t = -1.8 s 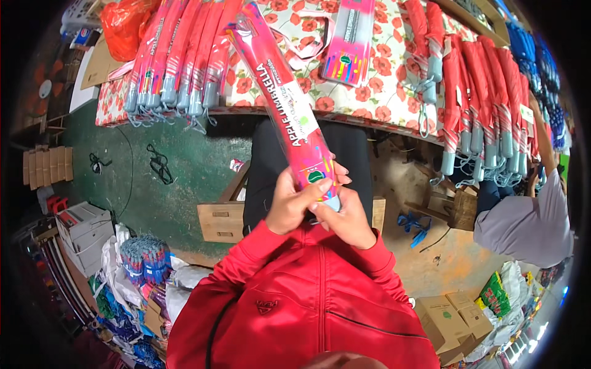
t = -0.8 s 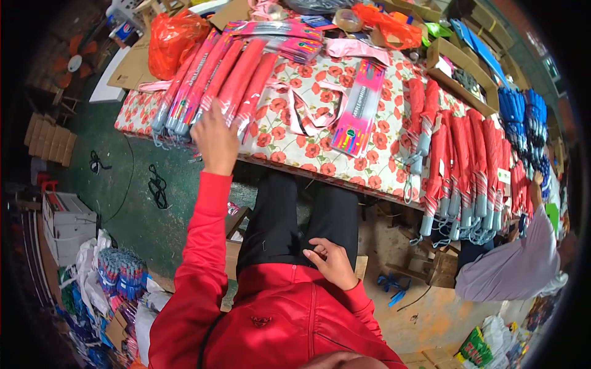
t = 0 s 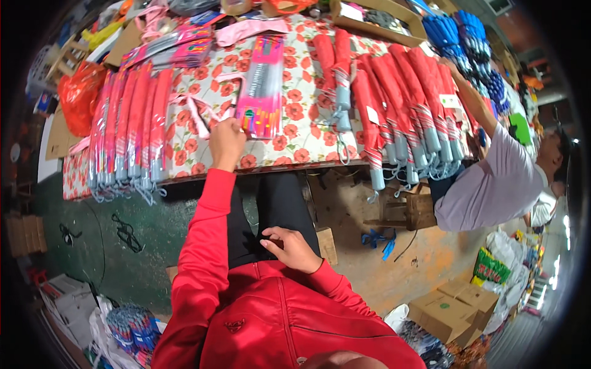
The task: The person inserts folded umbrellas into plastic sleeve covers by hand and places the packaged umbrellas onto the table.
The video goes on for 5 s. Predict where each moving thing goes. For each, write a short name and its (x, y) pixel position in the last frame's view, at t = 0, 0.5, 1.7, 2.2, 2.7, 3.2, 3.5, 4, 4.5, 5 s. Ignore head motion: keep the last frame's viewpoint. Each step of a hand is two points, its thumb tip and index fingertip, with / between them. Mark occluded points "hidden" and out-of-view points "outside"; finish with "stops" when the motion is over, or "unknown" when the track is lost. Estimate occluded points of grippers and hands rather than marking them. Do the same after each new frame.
folded red umbrella with grey handle: (368, 125) (368, 123) (361, 147) (344, 143) (331, 140) (287, 156) (284, 193) (263, 207) (264, 199) (253, 205)
pink printed clear plastic sleeve: (261, 86) (262, 88) (268, 89) (273, 88) (233, 112) (198, 120) (191, 129) (199, 132) (203, 127) (211, 129)
left hand: (236, 128)/(238, 131) (236, 119)/(234, 118) (246, 118)/(248, 115) (258, 128)/(259, 121) (199, 117)/(208, 99) (140, 165)/(135, 135) (151, 139)/(158, 127) (151, 154)/(161, 143) (192, 160)/(188, 141) (196, 155)/(192, 124)
right hand: (267, 244)/(267, 235) (371, 181)/(386, 168) (339, 204)/(339, 197) (338, 207)/(341, 194) (329, 213)/(333, 202) (312, 242)/(324, 224) (304, 269)/(311, 254) (299, 266)/(305, 250) (303, 259)/(311, 241) (301, 258)/(299, 247)

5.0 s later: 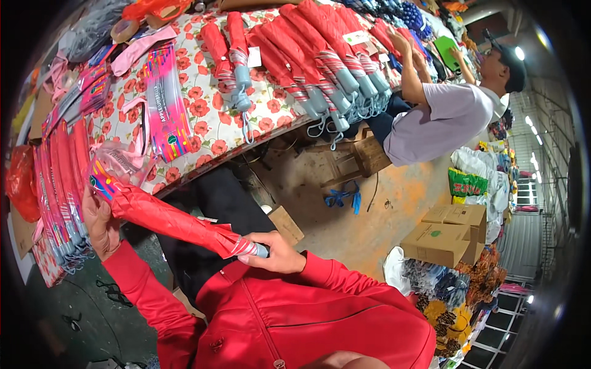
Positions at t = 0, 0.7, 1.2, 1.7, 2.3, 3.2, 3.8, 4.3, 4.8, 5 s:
folded red umbrella with grey handle: (182, 224) (170, 228) (159, 202) (180, 228) (188, 231) (191, 240) (190, 239) (190, 234) (169, 226) (162, 222)
pink printed clear plastic sleeve: (120, 168) (99, 176) (99, 167) (117, 180) (128, 189) (135, 206) (135, 207) (147, 209) (119, 214) (132, 209)
left hand: (107, 202)/(97, 173) (101, 208)/(104, 174) (143, 209)/(142, 194) (144, 206)/(148, 188) (166, 212)/(165, 190) (160, 227)/(166, 214) (153, 230)/(162, 213) (184, 229)/(184, 214) (158, 217)/(154, 202) (170, 223)/(164, 203)
right hand: (244, 258)/(238, 248) (232, 252)/(226, 264) (208, 234)/(210, 218) (201, 229)/(203, 242) (203, 213)/(197, 216) (212, 243)/(205, 230) (210, 259)/(201, 240) (211, 247)/(210, 245) (223, 248)/(232, 241) (218, 262)/(228, 264)

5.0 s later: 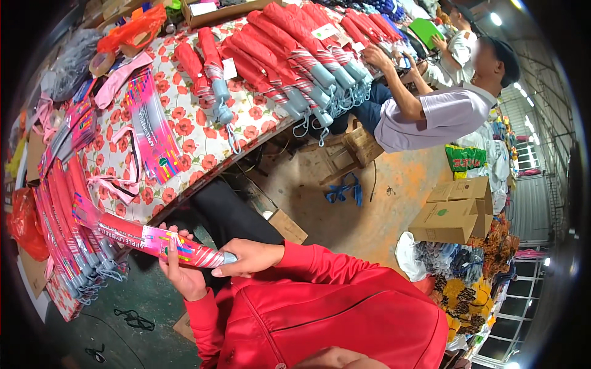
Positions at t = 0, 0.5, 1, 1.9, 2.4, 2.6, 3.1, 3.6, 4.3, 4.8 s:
folded red umbrella with grey handle: (164, 244) (152, 228) (148, 248) (160, 237) (106, 223) (66, 235) stops
pink printed clear plastic sleeve: (135, 235) (139, 220) (136, 245) (151, 232) (102, 217) (62, 230) stops
left hand: (171, 244)/(163, 226) (184, 252)/(179, 223) (156, 249)/(151, 232) (186, 277)/(169, 262) (133, 296)/(113, 282) (83, 294)/(62, 295) (99, 278)/(84, 277) (82, 286)/(82, 299) (149, 185)/(147, 198) (154, 181)/(153, 194)
right hand: (220, 275)/(231, 276) (204, 275)/(213, 276) (204, 273)/(211, 258) (215, 299)/(208, 287) (201, 305)/(194, 296) (208, 307)/(201, 300) (208, 295)/(203, 287) (208, 289)/(204, 280) (215, 276)/(212, 267) (216, 268)/(211, 259)

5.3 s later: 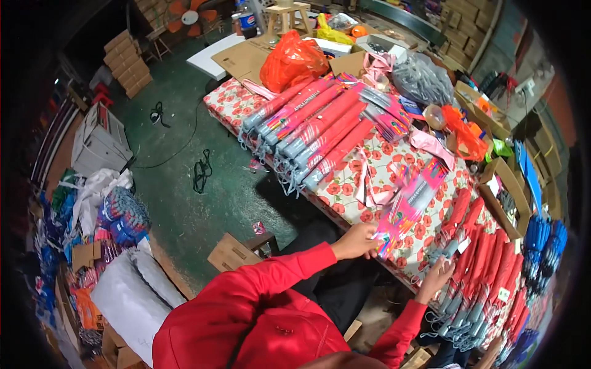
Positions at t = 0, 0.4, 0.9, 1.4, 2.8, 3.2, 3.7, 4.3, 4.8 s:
folded red umbrella with grey handle: (464, 229) (469, 226) (472, 242) (427, 246) (357, 255) (355, 252) (349, 251) stops
pink printed clear plastic sleeve: (399, 205) (378, 228) (374, 231) (391, 211) (362, 176) (362, 176) (354, 179) (350, 182) (347, 185)
left hand: (381, 242)/(380, 238) (349, 259)/(352, 260) (348, 249)/(354, 252) (393, 212)/(398, 204) (367, 171)/(367, 176) (370, 186)/(371, 182) (365, 191)/(367, 178) (359, 195)/(362, 181) (351, 192)/(356, 182)
right hand: (445, 260)/(451, 260) (445, 245)/(443, 246) (444, 270)/(449, 260) (410, 284)/(412, 281) (369, 304)/(382, 297) (365, 304)/(380, 296) (357, 303)/(372, 296) (350, 299)/(364, 293) (347, 298)/(358, 292)

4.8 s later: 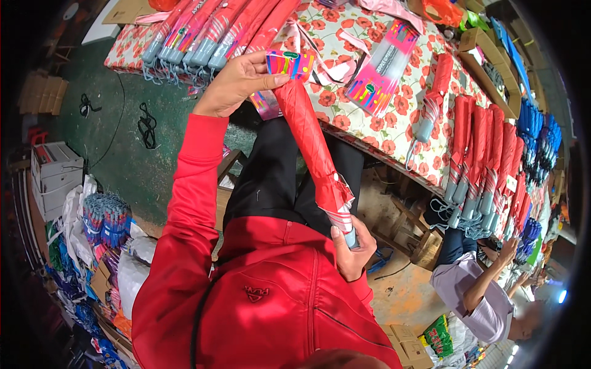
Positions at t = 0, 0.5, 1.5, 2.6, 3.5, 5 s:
folded red umbrella with grey handle: (316, 157) (316, 155) (346, 166) (322, 178) (311, 166) (301, 147)
pink printed clear plastic sleeve: (284, 72) (282, 68) (313, 68) (307, 65) (301, 43) (263, 50)
left hand: (285, 81)/(290, 63) (284, 76)/(287, 62) (283, 72)/(290, 48) (272, 89)/(299, 43) (267, 94)/(298, 59) (286, 103)/(307, 92)
right hand: (333, 231)/(345, 218) (333, 232)/(345, 218) (364, 234)/(373, 219) (350, 262)/(341, 248) (328, 256)/(311, 250) (334, 205)/(314, 222)

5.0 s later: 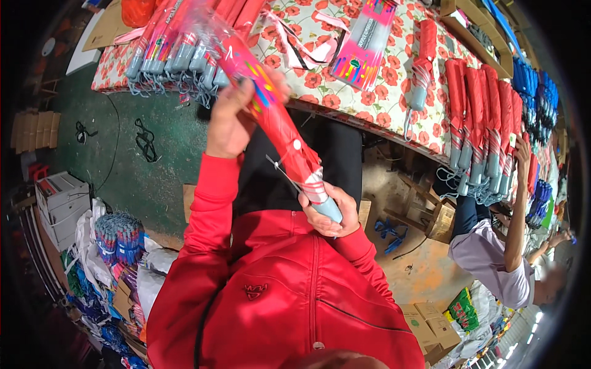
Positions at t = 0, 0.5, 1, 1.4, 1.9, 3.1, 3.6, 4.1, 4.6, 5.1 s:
folded red umbrella with grey handle: (280, 129) (270, 148) (284, 148) (295, 152) (291, 146) (258, 111) (237, 40) (204, 14) stops
pink printed clear plastic sleeve: (222, 42) (221, 58) (248, 64) (273, 72) (276, 87) (254, 103) (239, 34) (207, 8) stops
left hand: (254, 87)/(277, 73) (242, 81)/(255, 81) (277, 93)/(282, 95) (309, 121)/(317, 115) (322, 139)/(323, 129) (293, 142)/(291, 119) (228, 111)/(219, 69) (194, 72)/(168, 58) (147, 65)/(139, 75) (346, 63)/(337, 66)
right hand: (327, 184)/(308, 204) (323, 183)/(316, 167) (297, 186)/(302, 160) (307, 175)/(313, 167) (312, 169)/(317, 163) (296, 205)/(295, 190) (282, 205)/(279, 187) (285, 208)/(282, 195) (293, 206)/(286, 195) (315, 194)/(309, 184)

